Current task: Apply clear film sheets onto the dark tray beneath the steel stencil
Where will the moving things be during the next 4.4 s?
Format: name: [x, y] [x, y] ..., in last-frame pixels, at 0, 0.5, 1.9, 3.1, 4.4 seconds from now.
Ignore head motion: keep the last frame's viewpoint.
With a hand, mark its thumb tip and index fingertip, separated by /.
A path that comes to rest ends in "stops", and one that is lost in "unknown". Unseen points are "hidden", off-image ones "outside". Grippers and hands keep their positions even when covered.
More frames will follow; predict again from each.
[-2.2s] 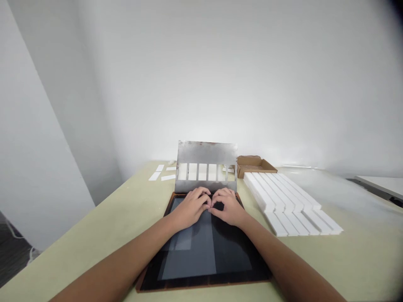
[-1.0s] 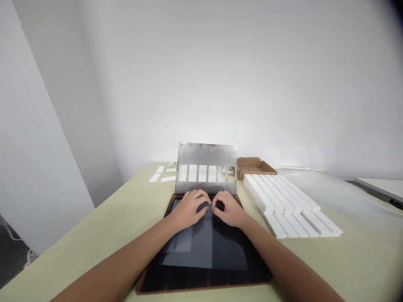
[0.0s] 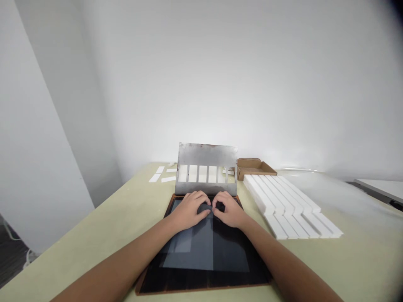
right hand: [216, 210]/[215, 211] [217, 210]/[215, 211] [217, 209]/[216, 210] [217, 208]/[216, 209] [210, 217]/[211, 214]

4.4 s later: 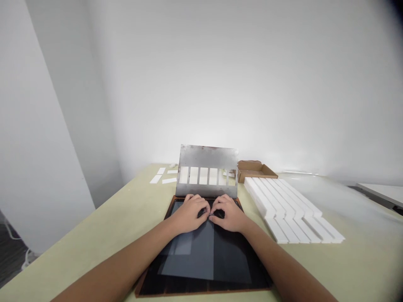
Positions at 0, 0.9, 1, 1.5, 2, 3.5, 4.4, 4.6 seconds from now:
small clear film piece: hidden hidden hidden hidden [207, 231] [205, 236] [206, 238] [204, 244]
left hand: [208, 213]/[210, 217] [209, 205]/[207, 217] [210, 208]/[207, 218] [206, 218]/[207, 220] [208, 225]/[208, 229] [213, 228]/[213, 208] [212, 228]/[214, 210] [213, 233]/[214, 210]
right hand: [211, 219]/[212, 217] [211, 219]/[212, 220] [211, 219]/[212, 220] [213, 212]/[212, 220] [213, 205]/[212, 218] [210, 222]/[211, 220] [207, 227]/[210, 220] [209, 220]/[210, 219]

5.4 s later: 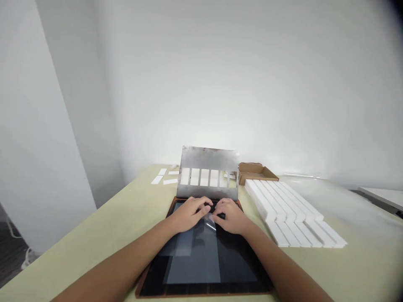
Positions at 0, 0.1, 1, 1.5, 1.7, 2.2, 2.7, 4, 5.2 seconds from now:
large clear film sheet: [210, 248] [210, 248] [210, 248] [210, 248] [210, 248] [208, 240] [208, 233] stops
medium hazy film sheet: [196, 248] [196, 248] [196, 248] [196, 248] [196, 248] [190, 241] [196, 227] stops
small clear film piece: [211, 223] [211, 225] [211, 216] [213, 215] stops
left hand: [211, 208]/[213, 206] [212, 212]/[214, 207] [210, 221]/[216, 213] [207, 222]/[217, 216] [208, 218]/[218, 213] [208, 215]/[216, 210] [209, 218]/[218, 213] [210, 219]/[219, 214] [208, 214]/[217, 209]
right hand: [212, 217]/[213, 222] [213, 217]/[214, 222] [213, 218]/[212, 212] [217, 208]/[221, 213] [217, 209]/[221, 214] [219, 209]/[221, 215] [220, 207]/[222, 209] [223, 218]/[220, 218] [224, 220]/[221, 220]

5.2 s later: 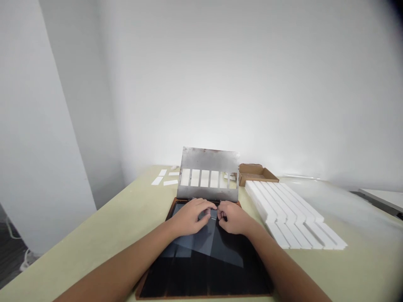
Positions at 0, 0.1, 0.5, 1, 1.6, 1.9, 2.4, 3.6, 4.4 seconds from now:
medium hazy film sheet: [198, 227] [198, 227] [198, 227] [198, 227] [198, 222] [200, 219] [201, 218] [203, 215] [203, 214]
left hand: [209, 216]/[217, 210] [209, 215]/[217, 210] [209, 215]/[217, 210] [208, 215]/[217, 209] [219, 232]/[228, 232] [232, 252]/[238, 254] [233, 258]/[240, 261] [230, 253]/[237, 255] [233, 258]/[239, 261]
right hand: [224, 221]/[222, 221] [225, 221]/[222, 221] [226, 223]/[224, 224] [222, 223]/[218, 219] [218, 220]/[219, 219] [217, 218]/[218, 217] stops

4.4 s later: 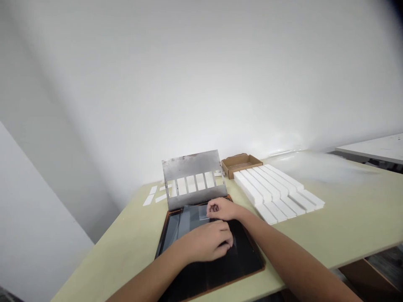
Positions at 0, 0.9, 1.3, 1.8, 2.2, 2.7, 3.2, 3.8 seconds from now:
medium hazy film sheet: [192, 221] [192, 221] [192, 222] [192, 235] [193, 238] [193, 239] stops
small clear film piece: [203, 213] [204, 213] [203, 214] [202, 215] [203, 227] [203, 230] stops
left hand: [226, 251]/[232, 253] [225, 246]/[232, 249] [223, 252]/[230, 253] [203, 224]/[204, 219] [202, 224]/[205, 223] [202, 225]/[205, 224] stops
right hand: [209, 218]/[209, 217] [208, 218]/[209, 217] [208, 218]/[209, 217] [208, 220]/[209, 220] [214, 210]/[209, 215] [220, 221]/[217, 224] [228, 239]/[222, 243] [224, 237]/[217, 237]

